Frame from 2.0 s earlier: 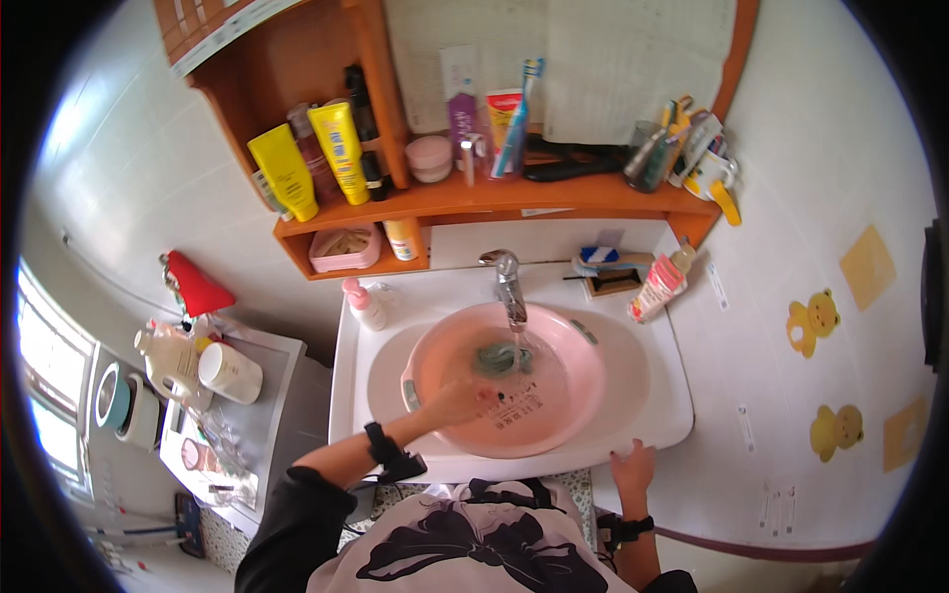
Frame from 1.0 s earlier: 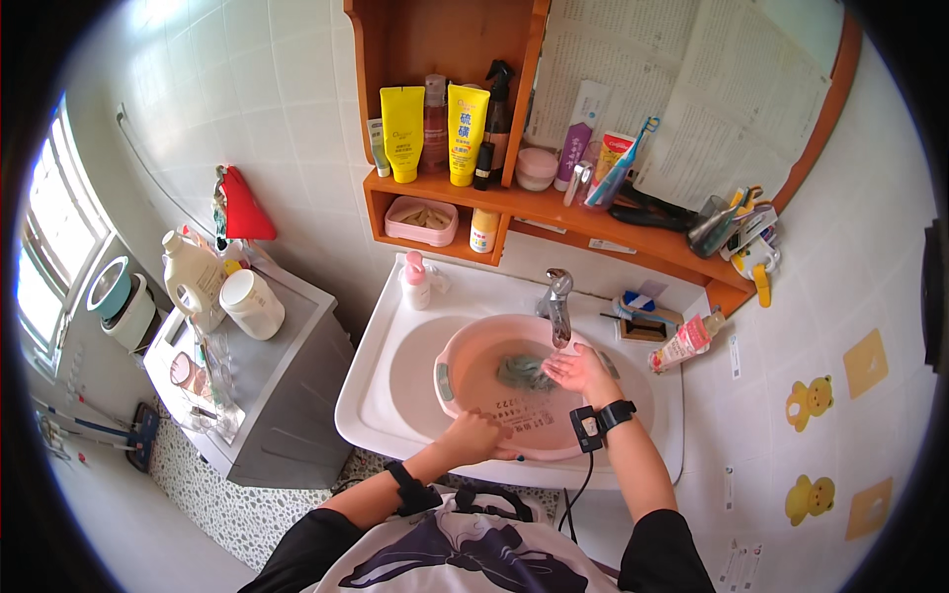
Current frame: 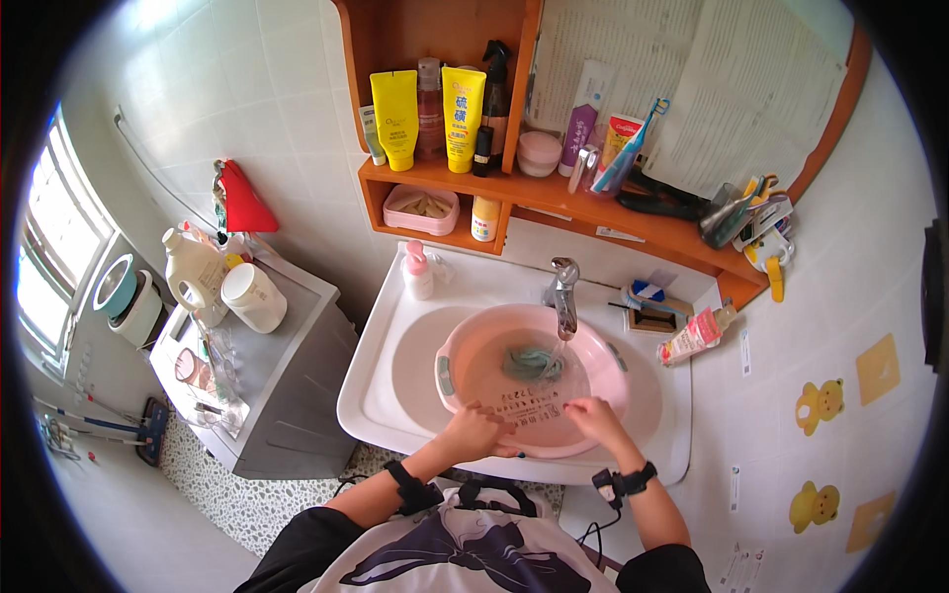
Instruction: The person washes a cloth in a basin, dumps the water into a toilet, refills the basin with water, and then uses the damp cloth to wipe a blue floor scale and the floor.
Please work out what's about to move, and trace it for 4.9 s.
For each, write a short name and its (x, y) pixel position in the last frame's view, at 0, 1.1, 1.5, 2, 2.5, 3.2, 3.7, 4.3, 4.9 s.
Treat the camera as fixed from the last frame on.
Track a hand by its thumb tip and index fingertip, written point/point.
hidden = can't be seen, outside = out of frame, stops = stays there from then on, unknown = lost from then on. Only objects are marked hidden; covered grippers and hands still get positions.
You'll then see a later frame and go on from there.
left hand: (511, 455)/(504, 435) (512, 457)/(502, 430) (510, 458)/(501, 432) (508, 457)/(503, 434) (509, 457)/(502, 434) (512, 458)/(502, 434) (510, 451)/(499, 439) (310, 374)/(311, 362) (190, 474)/(191, 452)
right hand: (568, 406)/(563, 403) (568, 429)/(575, 443) (570, 429)/(575, 442) (571, 428)/(573, 435) (572, 430)/(572, 432) (571, 429)/(573, 429) (587, 416)/(595, 428) (755, 452)/(763, 455) (717, 540)/(727, 535)

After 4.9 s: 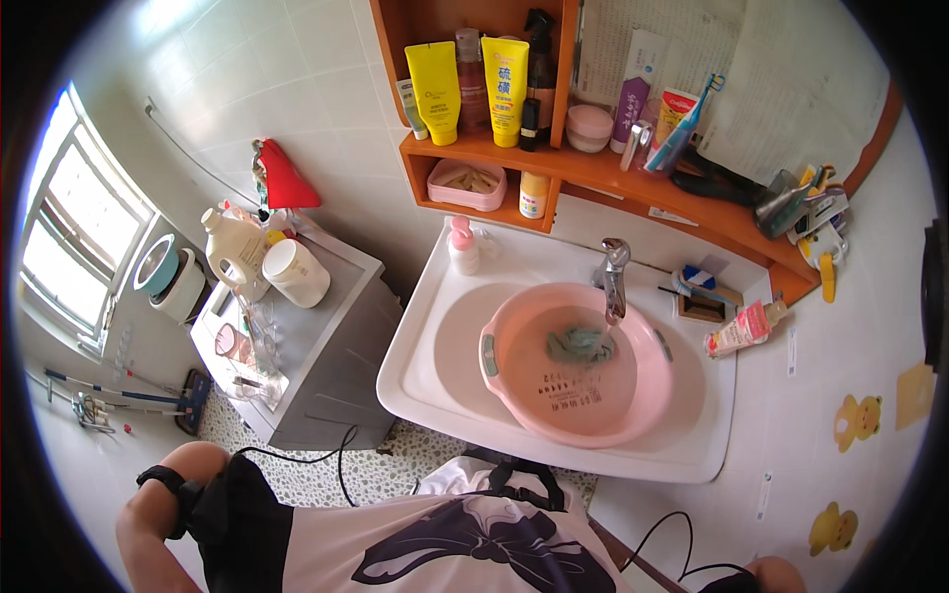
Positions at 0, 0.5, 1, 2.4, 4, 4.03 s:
left hand: (218, 451)/(221, 428) outside/(244, 592) (522, 408)/(530, 394) (547, 400)/(539, 401) (537, 403)/(530, 402) (536, 403)/(530, 402)
right hand: (738, 563)/(749, 559) outside (629, 413)/(633, 413) (608, 408)/(614, 410) (601, 409)/(606, 414) (601, 409)/(606, 414)

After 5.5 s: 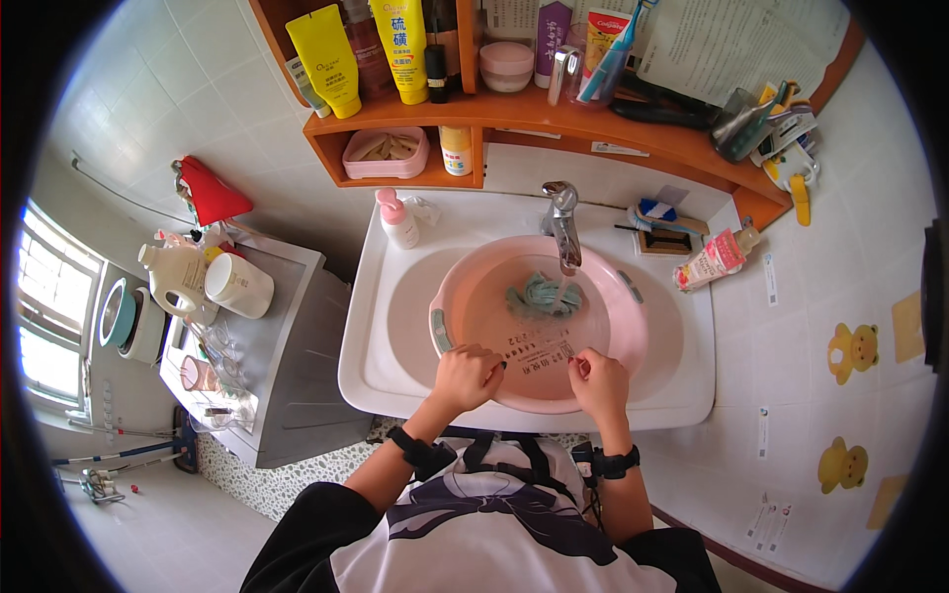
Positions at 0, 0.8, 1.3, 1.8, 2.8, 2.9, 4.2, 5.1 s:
pink plastic basin: (538, 323) (538, 323) (538, 323) (538, 323) (538, 323) (538, 323) (536, 328) (569, 381)
green cloth: (544, 298) (544, 298) (544, 298) (544, 298) (544, 298) (544, 298) (544, 298) (582, 341)
left hand: (497, 372)/(495, 369) (498, 370)/(493, 372) (497, 371)/(495, 369) (497, 370)/(489, 373) (496, 372)/(493, 370) (496, 372)/(494, 370) (453, 317)/(453, 319) (476, 366)/(483, 338)
right hand: (573, 363)/(579, 367) (576, 361)/(581, 366) (576, 361)/(581, 366) (576, 362)/(580, 365) (577, 332)/(576, 326) (582, 311)/(581, 303) (616, 275)/(615, 290) (663, 359)/(661, 355)

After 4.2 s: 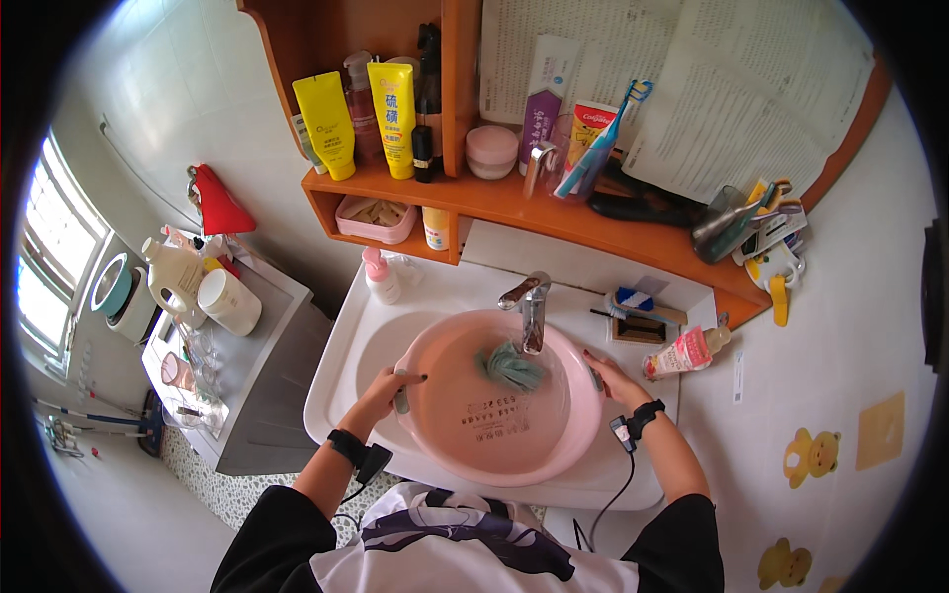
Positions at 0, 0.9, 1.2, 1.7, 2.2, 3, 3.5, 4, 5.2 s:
pink plastic basin: (498, 397) (520, 453) (528, 491) (536, 590) outside outside outside outside hidden
green cloth: (510, 366) (539, 417) (557, 455) (574, 580) outside outside outside hidden hidden
left hand: (418, 375)/(419, 376) (429, 426)/(442, 401) (448, 436)/(466, 416) (526, 515)/(552, 508) outside outside outside (817, 588)/(818, 586) unknown
right hand: (583, 357)/(583, 370) (616, 444)/(616, 439) (629, 516)/(625, 511) outside outside unknown

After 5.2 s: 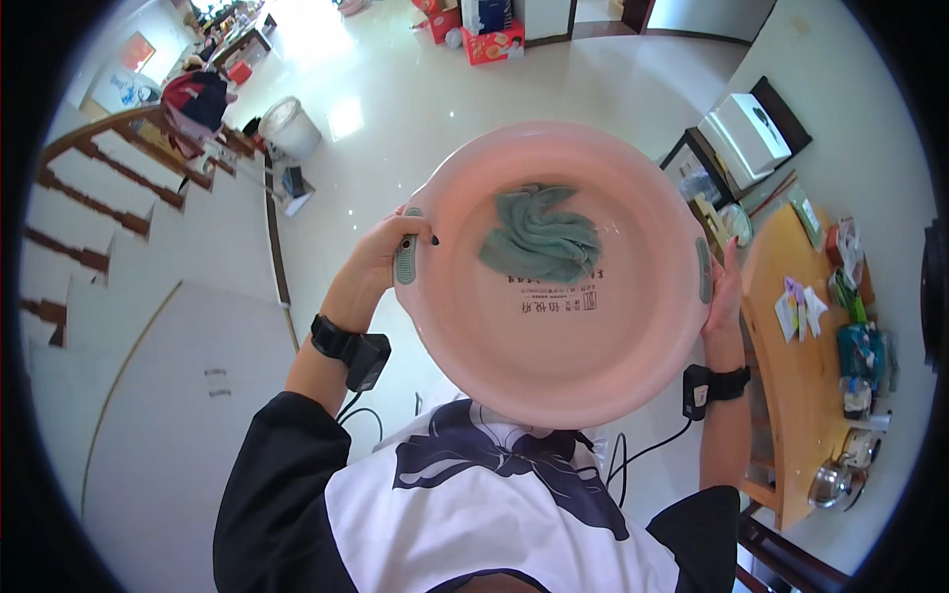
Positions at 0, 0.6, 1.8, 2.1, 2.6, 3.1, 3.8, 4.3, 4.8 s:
pink plastic basin: (553, 274) (624, 55) outside outside (744, 4) (759, 12) (787, 18) (799, 27) (799, 35)
green cloth: (540, 237) (615, 38) outside outside (742, 1) (758, 9) (788, 16) (800, 27) (800, 34)
left hand: (430, 237)/(440, 209) (550, 25)/(552, 21) outside outside outside outside (774, 0)/(775, 1) (787, 11)/(787, 12) (787, 19)/(788, 20)
right hand: (733, 242)/(687, 235) (733, 60)/(703, 63) (761, 18)/(745, 18) (770, 20)/(757, 17) (784, 24)/(773, 23) (792, 28)/(783, 28) (819, 43)/(809, 40) (825, 52)/(819, 47) (817, 53)/(814, 52)

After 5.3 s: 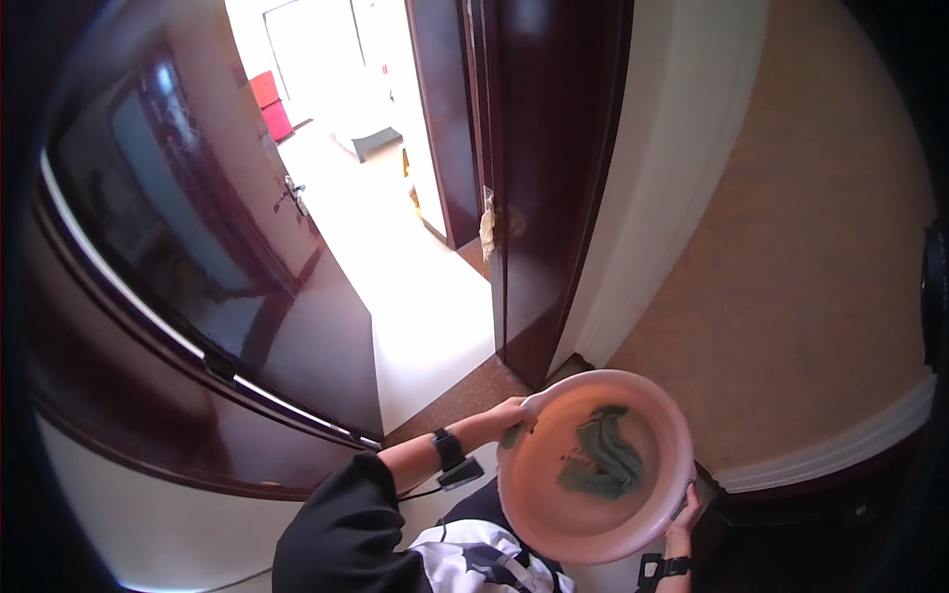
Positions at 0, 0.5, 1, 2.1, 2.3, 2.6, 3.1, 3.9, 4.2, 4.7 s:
pink plastic basin: (596, 467) (606, 413) (620, 401) (602, 411) (600, 411) (600, 403) (591, 419) stops
green cloth: (601, 455) (613, 408) (628, 400) (608, 414) (608, 415) (604, 419) (600, 415) (594, 425) (604, 411) (601, 426)
left hand: (537, 423)/(547, 415) (556, 388)/(561, 385) (564, 392)/(567, 388) (538, 407)/(529, 398) (536, 409)/(527, 396) (538, 397)/(537, 382) (578, 425)/(579, 437) (574, 429)/(576, 427) (592, 431)/(598, 422) (574, 435)/(580, 429)
right hand: (699, 480)/(689, 471) (679, 429)/(668, 430) (679, 420)/(671, 436) (659, 430)/(653, 442) (656, 436)/(658, 442) (621, 445)/(631, 438) (599, 438)/(607, 433) (583, 441)/(587, 431) (615, 433)/(615, 425) (601, 446)/(607, 436)

